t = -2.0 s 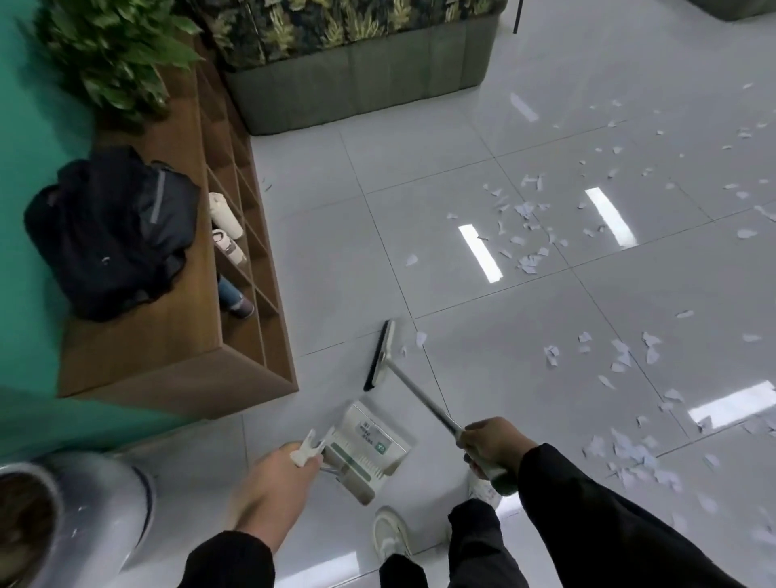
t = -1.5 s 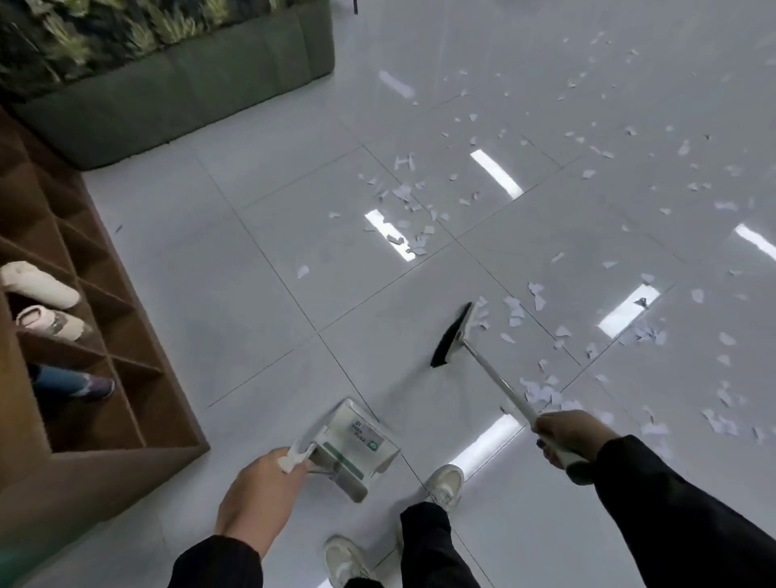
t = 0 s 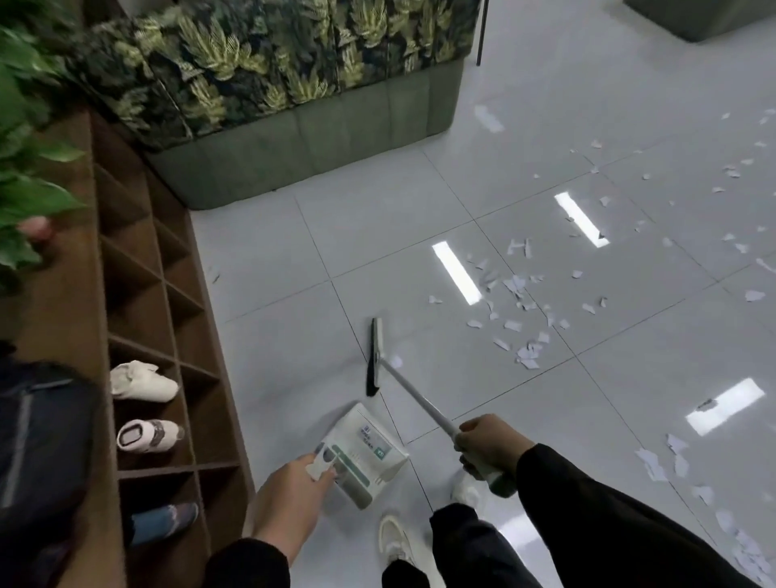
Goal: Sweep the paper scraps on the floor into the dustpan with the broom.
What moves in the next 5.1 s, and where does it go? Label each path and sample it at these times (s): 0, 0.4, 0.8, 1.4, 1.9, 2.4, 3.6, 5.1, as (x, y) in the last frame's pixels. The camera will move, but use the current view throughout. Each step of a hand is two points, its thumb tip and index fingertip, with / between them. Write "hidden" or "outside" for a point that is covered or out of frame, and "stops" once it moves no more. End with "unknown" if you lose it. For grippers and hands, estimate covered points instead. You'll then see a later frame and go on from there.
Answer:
white broom with green grip: (415, 393) (541, 322) (671, 312) (490, 202) (488, 205) (668, 230) (656, 163) outside
white long-handled dustpan: (360, 453) (436, 346) (510, 274) (415, 211) (409, 184) (528, 166) (576, 97) outside
white paper scraps: (527, 309) (554, 265) (650, 285) (613, 260) (613, 260) (688, 238) (718, 158) (718, 158)
left hand: (331, 462)/(328, 474) (409, 342)/(402, 362) (479, 270)/(474, 282) (389, 200)/(386, 210) (390, 174)/(383, 183) (504, 144)/(490, 155) (567, 84)/(553, 88) outside
right hand: (466, 448)/(459, 456) (610, 375)/(601, 380) (712, 364)/(705, 368) (510, 245)/(504, 244) (516, 241)/(510, 242) (693, 269)/(688, 269) (662, 189)/(656, 190) outside

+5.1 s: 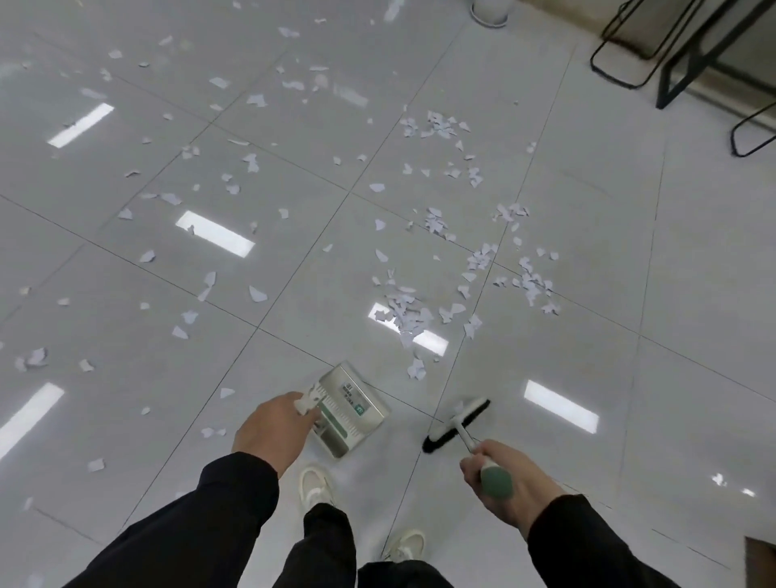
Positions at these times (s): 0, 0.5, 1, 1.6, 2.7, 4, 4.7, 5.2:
white broom with green grip: (467, 438) (427, 302) (548, 343) (554, 243) (607, 219) (621, 129) (615, 134) (557, 189)
white long-handled dustpan: (344, 409) (324, 364) (409, 330) (515, 287) (544, 173) (583, 109) (547, 146) (510, 214)
white paper scraps: (436, 279) (413, 240) (471, 196) (560, 164) (540, 106) (580, 58) (418, 211) (418, 211)
left hand: (316, 403)/(313, 413) (286, 371)/(278, 390) (381, 322)/(376, 336) (485, 271)/(486, 284) (522, 165)/(519, 171) (562, 99)/(561, 104) (526, 134)/(523, 142) (484, 200)/(486, 211)
right hand: (470, 460)/(477, 457) (437, 329)/(440, 329) (551, 369)/(555, 368) (566, 266)/(564, 267) (599, 235)/(595, 238) (614, 146)/(614, 144) (618, 154)/(614, 158) (557, 199)/(550, 198)

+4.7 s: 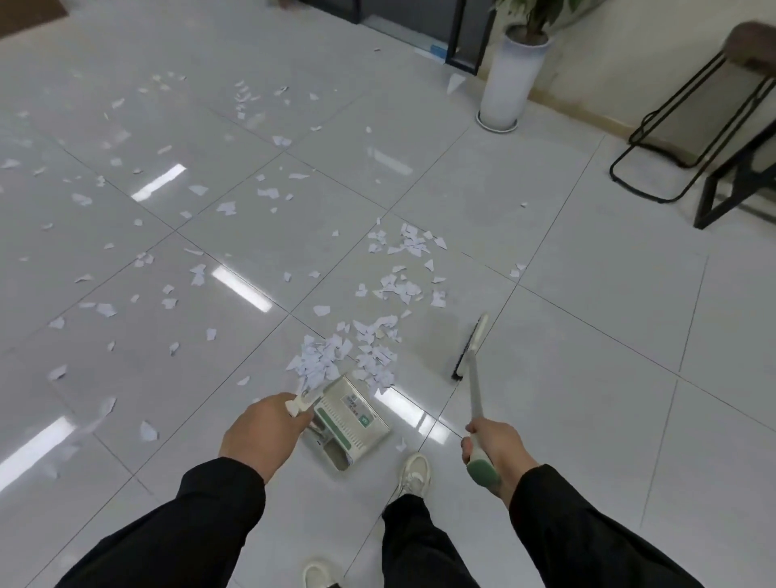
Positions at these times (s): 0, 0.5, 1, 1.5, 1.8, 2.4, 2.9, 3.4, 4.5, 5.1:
white broom with green grip: (475, 394) (329, 509) (303, 505) outside outside hidden outside outside outside outside
white long-handled dustpan: (343, 422) (221, 560) outside outside outside hidden hidden outside hidden hidden
white paper scraps: (352, 346) (352, 346) (263, 433) (350, 317) stops
left hand: (308, 405)/(302, 417) (187, 531)/(180, 555) outside outside outside unknown
right hand: (470, 432)/(468, 434) (317, 533)/(318, 520) (306, 552)/(308, 548) outside outside unknown

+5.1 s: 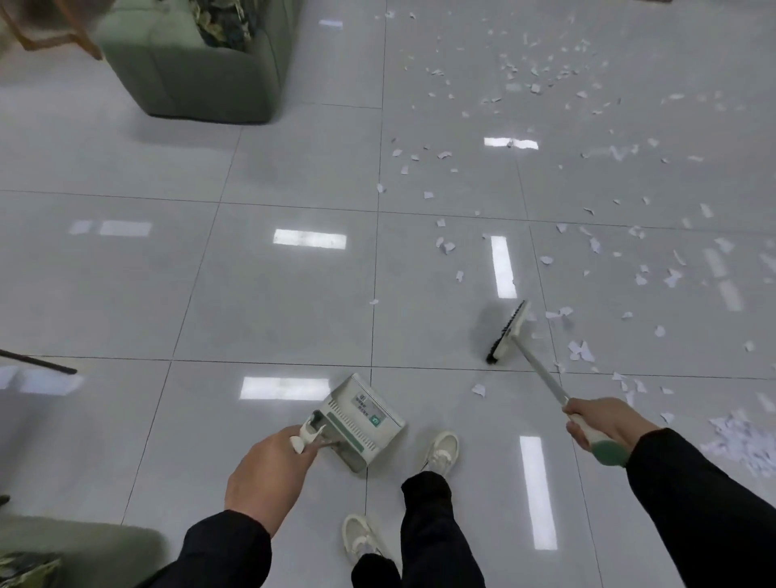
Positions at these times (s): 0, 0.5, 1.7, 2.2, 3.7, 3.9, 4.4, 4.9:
white broom with green grip: (541, 372) (417, 297) (551, 196) (387, 106) (491, 59) (431, 27) (399, 24) (502, 53)
white long-handled dustpan: (356, 421) (383, 360) (458, 194) (358, 117) (432, 45) (394, 25) outside (406, 2)
white paper scraps: (740, 441) (740, 441) (740, 441) (740, 441) (740, 441) (740, 441) (740, 441) (554, 43)
left hand: (315, 432)/(304, 463) (347, 368)/(342, 390) (428, 184)/(422, 195) (339, 108)/(329, 127) (416, 33)/(410, 39) (377, 12)/(371, 16) outside outside
right hand: (565, 414)/(570, 422) (445, 333)/(445, 337) (566, 228)/(565, 235) (396, 132)/(397, 134) (488, 80)/(488, 78) (431, 47)/(428, 49) (405, 36)/(405, 43) (499, 61)/(500, 68)

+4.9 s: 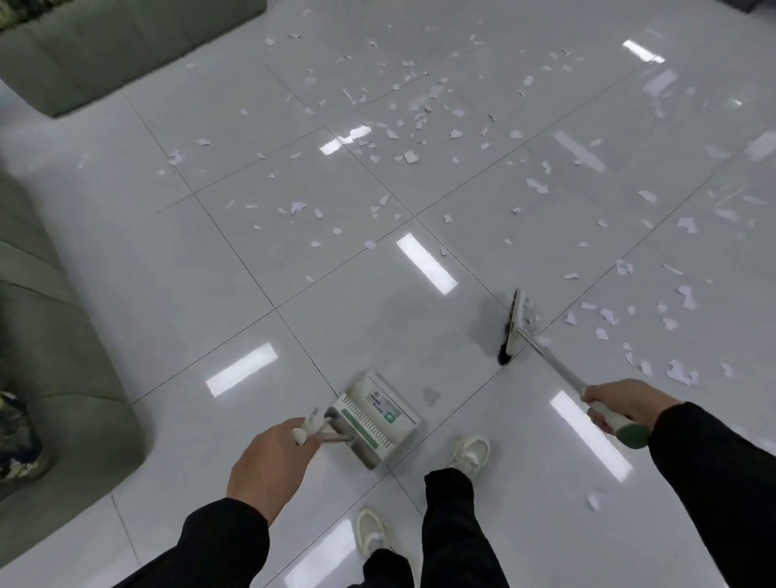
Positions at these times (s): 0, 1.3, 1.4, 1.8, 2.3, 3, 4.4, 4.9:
white broom with green grip: (555, 363) (723, 343) (740, 341) (752, 385) (773, 503) outside outside outside
white long-handled dustpan: (373, 419) (559, 309) (585, 292) (633, 267) (707, 284) outside outside outside
white paper scraps: (643, 327) outside outside outside outside outside outside outside
left hand: (317, 426)/(313, 449) (535, 285)/(523, 298) (563, 276)/(550, 281) (621, 248)/(595, 255) (695, 257)/(670, 260) (775, 271)/(763, 271) outside outside
right hand: (585, 404)/(589, 409) outside outside (752, 465)/(741, 459) (729, 503)/(726, 505) outside outside outside

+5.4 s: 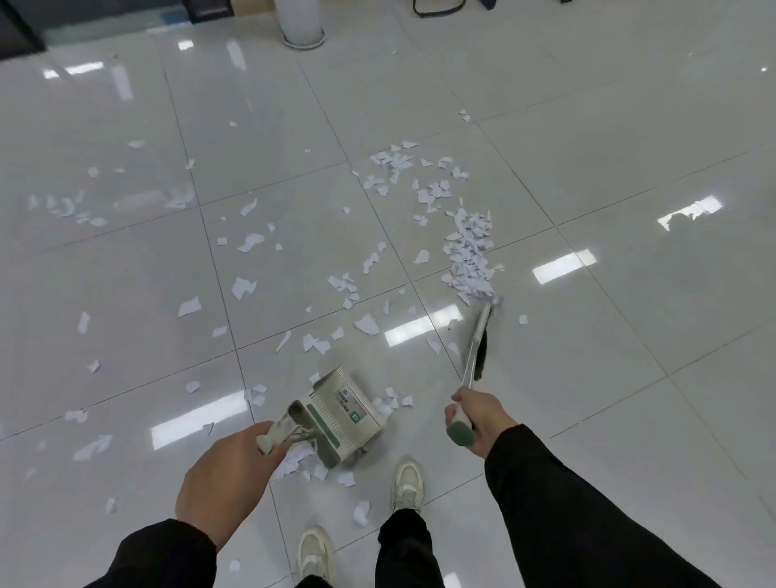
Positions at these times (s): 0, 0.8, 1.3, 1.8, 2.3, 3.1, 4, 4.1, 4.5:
white broom with green grip: (472, 364) (437, 450) outside (502, 509) (508, 377) outside outside outside hidden
white long-handled dustpan: (339, 417) outside outside outside (436, 582) outside outside outside hidden
white paper scraps: (469, 252) (468, 272) (468, 272) (519, 381) (518, 314) outside stops
left hand: (283, 423)/(267, 454) outside outside outside outside outside outside outside unknown
right hand: (454, 402)/(453, 400) (493, 521)/(494, 520) outside (579, 507)/(574, 505) (585, 388)/(576, 388) outside outside outside outside

